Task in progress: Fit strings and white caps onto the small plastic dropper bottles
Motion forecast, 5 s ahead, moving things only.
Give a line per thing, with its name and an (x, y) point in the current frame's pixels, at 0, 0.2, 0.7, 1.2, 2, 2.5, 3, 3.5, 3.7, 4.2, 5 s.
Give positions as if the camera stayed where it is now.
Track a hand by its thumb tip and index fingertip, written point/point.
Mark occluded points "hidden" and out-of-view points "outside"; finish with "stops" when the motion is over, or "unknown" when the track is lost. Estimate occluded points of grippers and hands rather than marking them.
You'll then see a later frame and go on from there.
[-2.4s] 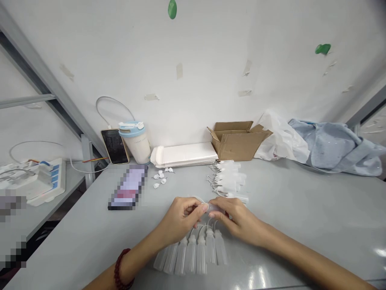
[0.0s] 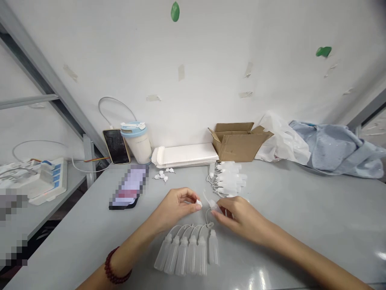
translucent dropper bottle with string: (217, 209) (213, 209) (214, 208) (214, 211) (218, 215) (219, 216) (218, 217) (211, 206) stops
small white cap: (198, 204) (201, 201) (203, 200) (204, 205) (207, 208) (208, 208) (207, 209) (199, 200) stops
left hand: (201, 206)/(200, 202) (203, 204)/(202, 199) (203, 203)/(203, 197) (208, 208)/(206, 202) (209, 212)/(208, 203) (210, 214)/(208, 208) (212, 219)/(207, 210) (205, 206)/(199, 200) (206, 207)/(200, 202) (207, 207)/(205, 202) (204, 200)/(204, 201)
right hand: (214, 211)/(225, 221) (212, 213)/(219, 222) (212, 211)/(222, 225) (212, 208)/(223, 227) (213, 201)/(216, 214) (212, 201)/(215, 213) (212, 201)/(213, 209) (210, 211)/(209, 208) (212, 208)/(210, 213) (214, 202)/(215, 217) (213, 200)/(214, 214)

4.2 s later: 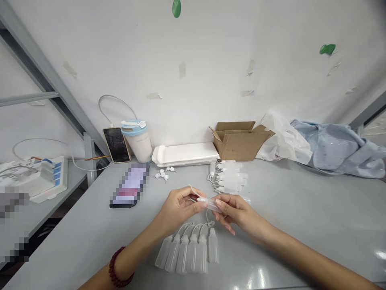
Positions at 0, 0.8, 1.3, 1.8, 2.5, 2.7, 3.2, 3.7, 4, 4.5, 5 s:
translucent dropper bottle with string: (212, 205) (211, 204) (212, 204) (211, 204) (213, 204) (213, 205) (213, 207) (214, 207) (214, 207) (213, 208) (222, 183)
small white cap: (201, 201) (202, 200) (203, 200) (202, 202) (202, 203) (203, 204) (204, 206) (204, 206) (205, 207) (205, 207) (214, 182)
left hand: (208, 206)/(206, 201) (205, 199)/(205, 200) (205, 204)/(206, 208) (204, 203)/(207, 208) (205, 202)/(199, 217) (206, 202)/(201, 216) (208, 210)/(209, 213) (207, 204)/(205, 215) (208, 204)/(201, 224) (209, 207)/(202, 221) (179, 184)/(180, 182)
right hand: (215, 201)/(216, 216) (214, 199)/(215, 213) (216, 196)/(221, 214) (215, 196)/(222, 214) (211, 205)/(210, 206) (213, 207)/(210, 209) (216, 198)/(229, 215) (212, 213)/(207, 207) (216, 209)/(208, 207) (215, 201)/(213, 215) (225, 184)/(220, 182)

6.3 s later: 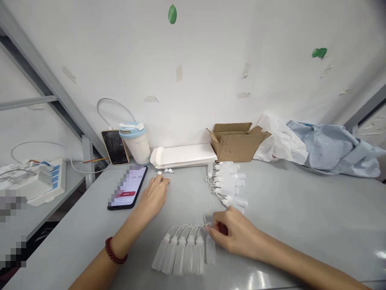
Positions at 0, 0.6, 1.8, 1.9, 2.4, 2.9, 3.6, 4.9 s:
translucent dropper bottle with string: (210, 247) (210, 247) (212, 250) (214, 249) (215, 217) (209, 205) (201, 217) (203, 201)
left hand: (165, 186)/(169, 186) (168, 186)/(167, 190) (169, 187)/(167, 191) (168, 187)/(167, 190) (166, 186)/(169, 186) (196, 202)/(201, 198) (199, 200)/(204, 196) (194, 192)/(195, 200)
right hand: (210, 227)/(223, 238) (206, 240)/(218, 232) (210, 249)/(211, 238) (213, 247)/(211, 238) (214, 218)/(210, 214) (210, 205)/(207, 201) (208, 210)/(202, 210) (211, 207)/(202, 199)

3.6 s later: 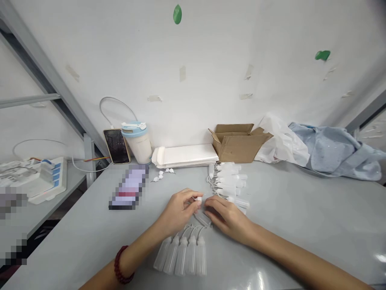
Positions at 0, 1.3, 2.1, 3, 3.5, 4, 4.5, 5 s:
translucent dropper bottle with string: (203, 217) (205, 201) (210, 207) (205, 212) (208, 214) (211, 216) (214, 215) (212, 207)
small white cap: (199, 199) (195, 196) (202, 203) (199, 201) (201, 203) (202, 205) (204, 205) (201, 202)
left hand: (201, 201)/(205, 197) (196, 192)/(196, 200) (205, 204)/(206, 202) (198, 193)/(198, 183) (204, 201)/(200, 180) (204, 206)/(204, 189) (208, 209)/(209, 206) (206, 207)/(207, 207)
right hand: (210, 211)/(203, 210) (212, 207)/(204, 200) (212, 214)/(203, 199) (208, 213)/(200, 205) (211, 212)/(207, 205) (213, 212)/(212, 204) (215, 208)/(213, 202) (211, 210)/(211, 204)

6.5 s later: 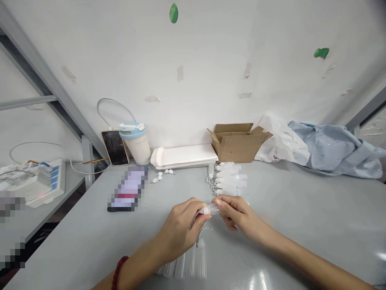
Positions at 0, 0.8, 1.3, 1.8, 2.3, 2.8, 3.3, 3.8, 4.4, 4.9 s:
translucent dropper bottle with string: (212, 209) (213, 211) (215, 212) (224, 180) (227, 181) (225, 186) (208, 221) (208, 221) hidden hidden
translucent dropper bottle with string: (201, 259) (201, 259) (201, 259) (201, 259) (201, 259) (201, 259) (201, 259) (209, 230) (212, 215) (213, 214)
small white cap: (205, 210) (206, 211) (208, 214) (216, 178) hidden hidden hidden hidden hidden hidden
small white cap: (160, 178) (160, 178) (160, 178) (164, 179) (168, 179) (172, 179) (199, 203) stops
left hand: (207, 214)/(208, 217) (207, 212)/(199, 232) (207, 220)/(206, 226) (179, 181)/(180, 188) (159, 181)/(161, 177) (175, 181)/(174, 180) (203, 210)/(201, 202) (204, 210)/(205, 205) (202, 205)/(206, 207) (204, 212)/(209, 205)
right hand: (216, 199)/(218, 216) (217, 204)/(214, 217) (214, 200)/(228, 215) (226, 184)/(222, 178) (228, 181)/(223, 179) (225, 187)/(221, 186) (202, 268)/(216, 277) (208, 236)/(222, 248) (214, 224)/(214, 230) (216, 214)/(213, 229)

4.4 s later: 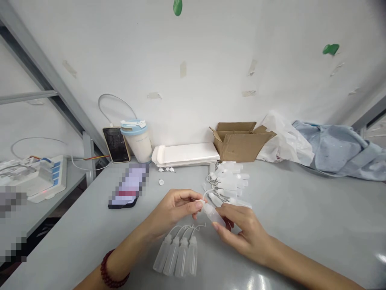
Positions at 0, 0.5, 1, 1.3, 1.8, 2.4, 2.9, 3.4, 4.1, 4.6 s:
translucent dropper bottle with string: (213, 215) (216, 214) (217, 211) (215, 209) (215, 209) (216, 209) (217, 206) (216, 208) stops
small white cap: (201, 204) (202, 205) (203, 207) (205, 206) (205, 206) (206, 207) (204, 205) (205, 206) (206, 208) (208, 209)
left hand: (203, 205)/(208, 206) (205, 211)/(211, 205) (207, 208)/(208, 214) (207, 210)/(214, 206) (209, 208)/(210, 212) (209, 209)/(211, 214) (208, 208)/(210, 210) (208, 209)/(210, 219) (209, 207)/(207, 224) (204, 214)/(213, 214)
right hand: (215, 224)/(215, 229) (217, 213)/(214, 229) (218, 215)/(212, 213) (218, 201)/(226, 221) (218, 201)/(220, 217) (218, 199)/(224, 219) (214, 207)/(212, 208) (218, 207)/(211, 209) (216, 207)/(212, 210) (215, 199)/(224, 216)

